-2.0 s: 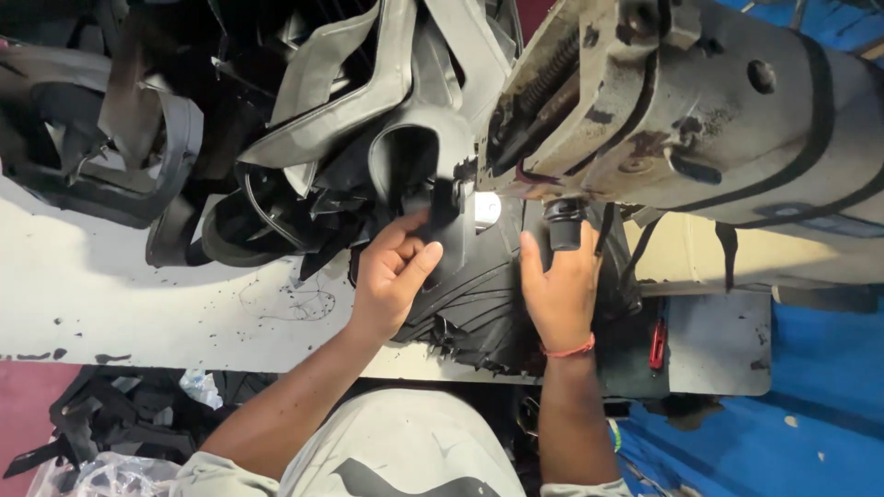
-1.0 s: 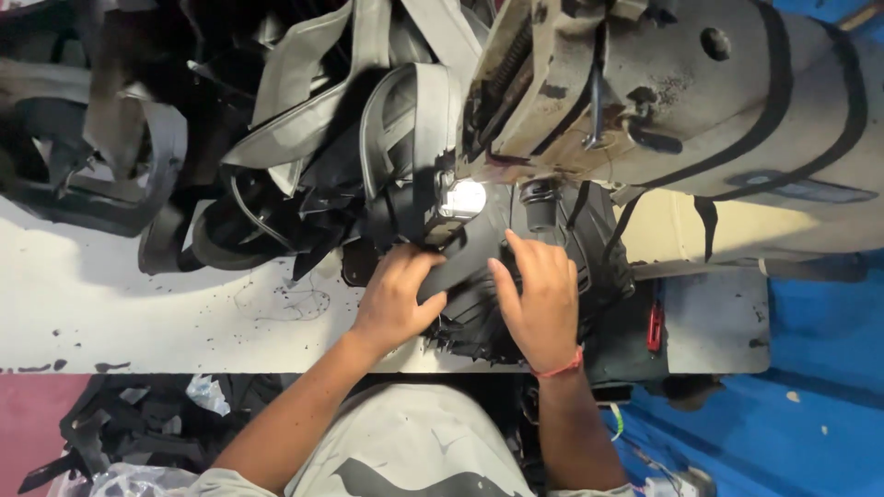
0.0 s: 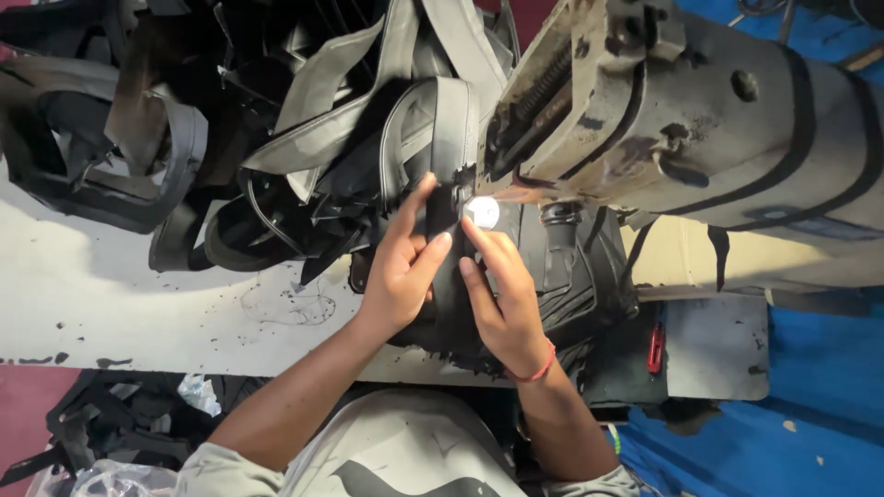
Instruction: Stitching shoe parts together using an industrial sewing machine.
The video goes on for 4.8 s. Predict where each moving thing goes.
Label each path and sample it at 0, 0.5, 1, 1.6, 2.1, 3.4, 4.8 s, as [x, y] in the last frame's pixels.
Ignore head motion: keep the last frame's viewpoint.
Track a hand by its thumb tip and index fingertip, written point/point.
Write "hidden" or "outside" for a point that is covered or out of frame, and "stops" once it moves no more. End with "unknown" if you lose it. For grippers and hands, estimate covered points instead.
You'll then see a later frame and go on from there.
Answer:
black angled shoe strap piece: [453, 297] [447, 264] [442, 236] [456, 182] [415, 193] [434, 80] [396, 64]
left hand: [442, 238]/[422, 178] [428, 309]/[428, 249] [427, 268]/[436, 217] [434, 193]/[439, 160] [445, 239]/[438, 221] [440, 240]/[439, 201] [448, 275]/[445, 222]
right hand: [464, 262]/[462, 219] [469, 255]/[465, 215] [462, 261]/[464, 215] [472, 251]/[469, 209] [468, 257]/[470, 215] [496, 244]/[526, 204] [472, 300]/[481, 268]

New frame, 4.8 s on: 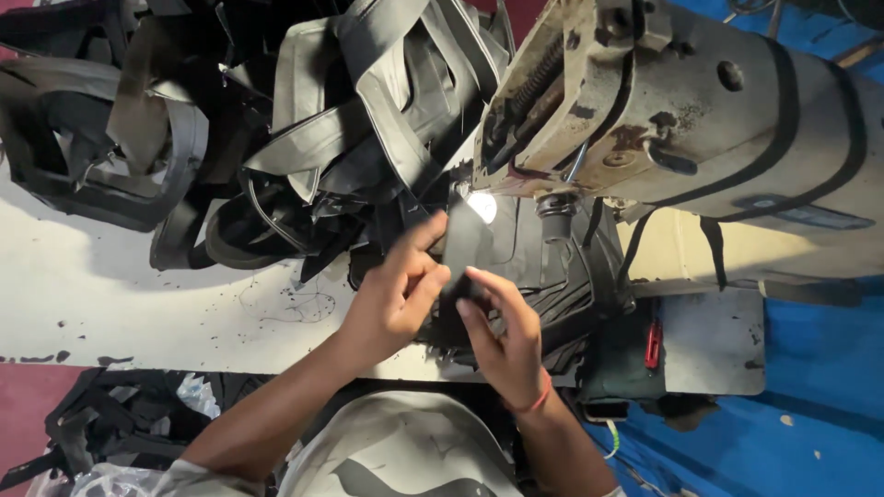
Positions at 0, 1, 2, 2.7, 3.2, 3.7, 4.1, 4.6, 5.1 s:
black angled shoe strap piece: [463, 269] [437, 264] [436, 209] [405, 170] [398, 155] [407, 125] [428, 92] [436, 72] [440, 68]
left hand: [441, 281]/[438, 229] [430, 296]/[418, 260] [420, 225]/[429, 199] [427, 230]/[419, 220] [435, 291]/[422, 250] [432, 277]/[425, 237] [434, 236]/[436, 201] [424, 216]/[434, 192] [434, 198]/[432, 199]
right hand: [466, 306]/[474, 273] [458, 254]/[454, 214] [456, 258]/[452, 216] [455, 259]/[460, 214] [460, 257]/[461, 216] [478, 253]/[481, 215] [502, 221]/[491, 204] [490, 169]/[481, 140] [526, 213]/[528, 211]

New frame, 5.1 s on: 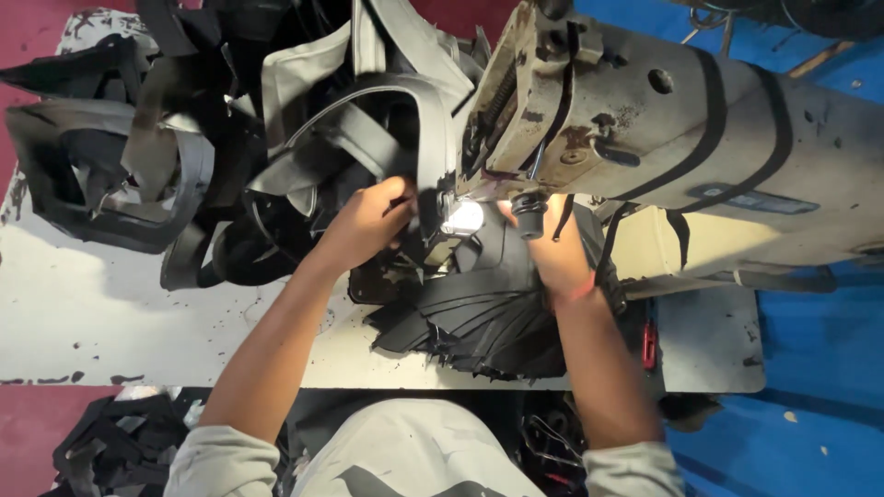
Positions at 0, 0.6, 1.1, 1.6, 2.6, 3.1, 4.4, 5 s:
black angled shoe strap piece: hidden hidden hidden hidden hidden [505, 273] [502, 268] [498, 297]
red thread snips: [649, 344] [649, 344] [642, 329] [670, 314] [677, 330] [680, 336] [652, 339] [652, 339]
left hand: [418, 207]/[417, 208] [426, 185]/[429, 182] [449, 175]/[439, 174] [448, 180]/[450, 163] [402, 122]/[428, 112] [386, 200]/[385, 184] [430, 294]/[431, 273] [460, 352]/[464, 330]
right hand: [509, 216]/[512, 215] [516, 252]/[531, 229] [632, 334]/[648, 326] [652, 325]/[661, 318] [514, 209]/[509, 202] [681, 316]/[692, 318] [542, 187]/[537, 187] [500, 319]/[511, 286]

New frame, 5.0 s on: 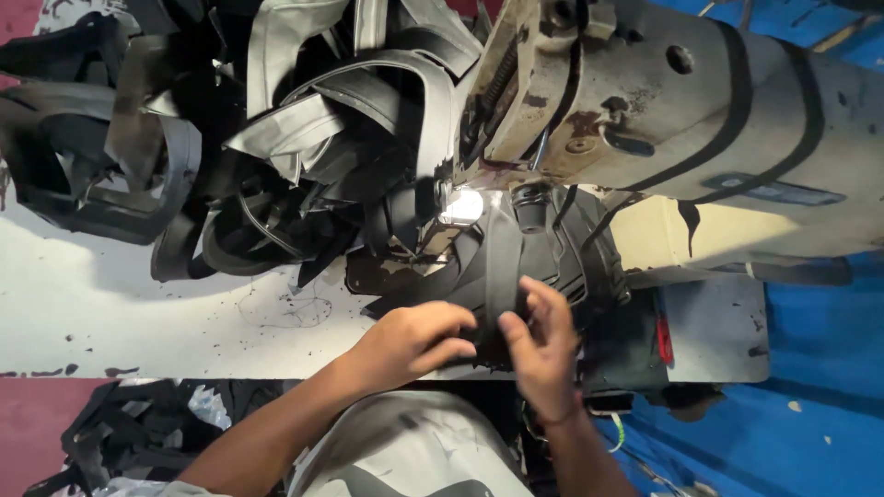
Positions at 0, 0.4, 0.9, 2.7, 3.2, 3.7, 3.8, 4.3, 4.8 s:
black angled shoe strap piece: [503, 293] [445, 285] [428, 279] [411, 234] [368, 260] [354, 302] [361, 316] [371, 328] [378, 342]
left hand: [462, 349]/[467, 326] [431, 257]/[412, 198] [418, 231]/[398, 177] [394, 297]/[400, 240] [370, 312]/[357, 278] [327, 317]/[331, 313] [348, 344]/[346, 329] [369, 362]/[356, 343] [356, 371]/[355, 359]
right hand: [505, 315]/[517, 281] [458, 276]/[460, 237] [446, 259]/[439, 218] unknown

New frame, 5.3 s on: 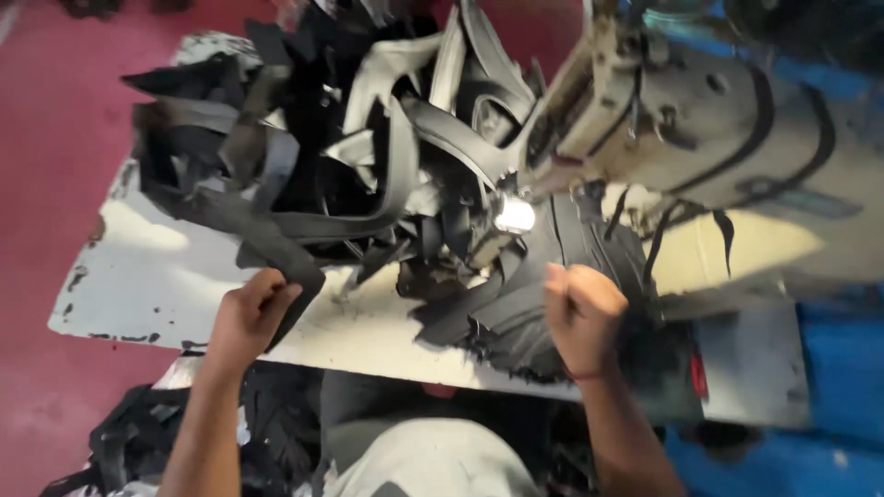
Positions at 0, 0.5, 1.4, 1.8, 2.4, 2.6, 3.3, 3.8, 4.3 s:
black angled shoe strap piece: [274, 242] [446, 296] [453, 300] [580, 271] [718, 263] stops
left hand: [303, 286]/[295, 283] [430, 338]/[422, 331] [432, 374]/[421, 367] [493, 339]/[494, 324] [490, 224]/[494, 212] [495, 211]/[501, 207] [487, 213]/[489, 214] [512, 213]/[514, 210] [494, 223]/[496, 225]
right hand: [549, 262]/[558, 291] [445, 301]/[425, 238] [429, 207]/[435, 171] [535, 321]/[569, 287] [525, 198]/[529, 180] [510, 230]/[517, 221] [522, 192]/[524, 185] [517, 241]/[521, 231] [520, 221]/[549, 161]

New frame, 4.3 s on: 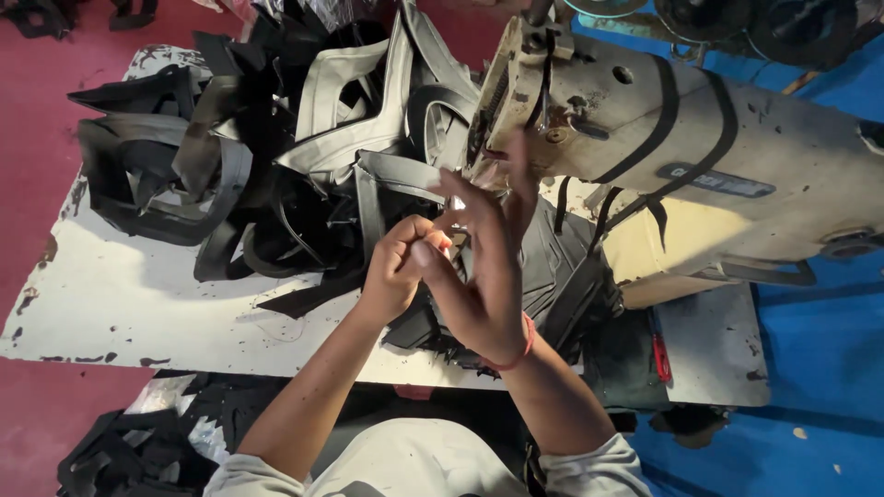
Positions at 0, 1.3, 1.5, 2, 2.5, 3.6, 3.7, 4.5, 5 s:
shiny metal bobbin cover plate: hidden [462, 205] [464, 203] [488, 203] [499, 203] [515, 190] [536, 227] [558, 273] [558, 273]
small metal bobbin: hidden hidden hidden [461, 208] [461, 208] hidden hidden [399, 336] [421, 347]
left hand: [435, 243]/[438, 244] [400, 327]/[397, 321] [400, 322]/[394, 319] [393, 320]/[389, 310] [397, 315]/[394, 307] [454, 216]/[458, 197] [463, 219]/[462, 197] [406, 348]/[400, 330] [424, 360]/[418, 340]
right hand: [433, 240]/[448, 184] [483, 198]/[476, 195] [478, 204]/[481, 213] [488, 218]/[481, 201] [498, 196]/[494, 208] [516, 201]/[509, 210] [546, 224]/[542, 220] [709, 285]/[710, 279] [695, 279]/[708, 272]

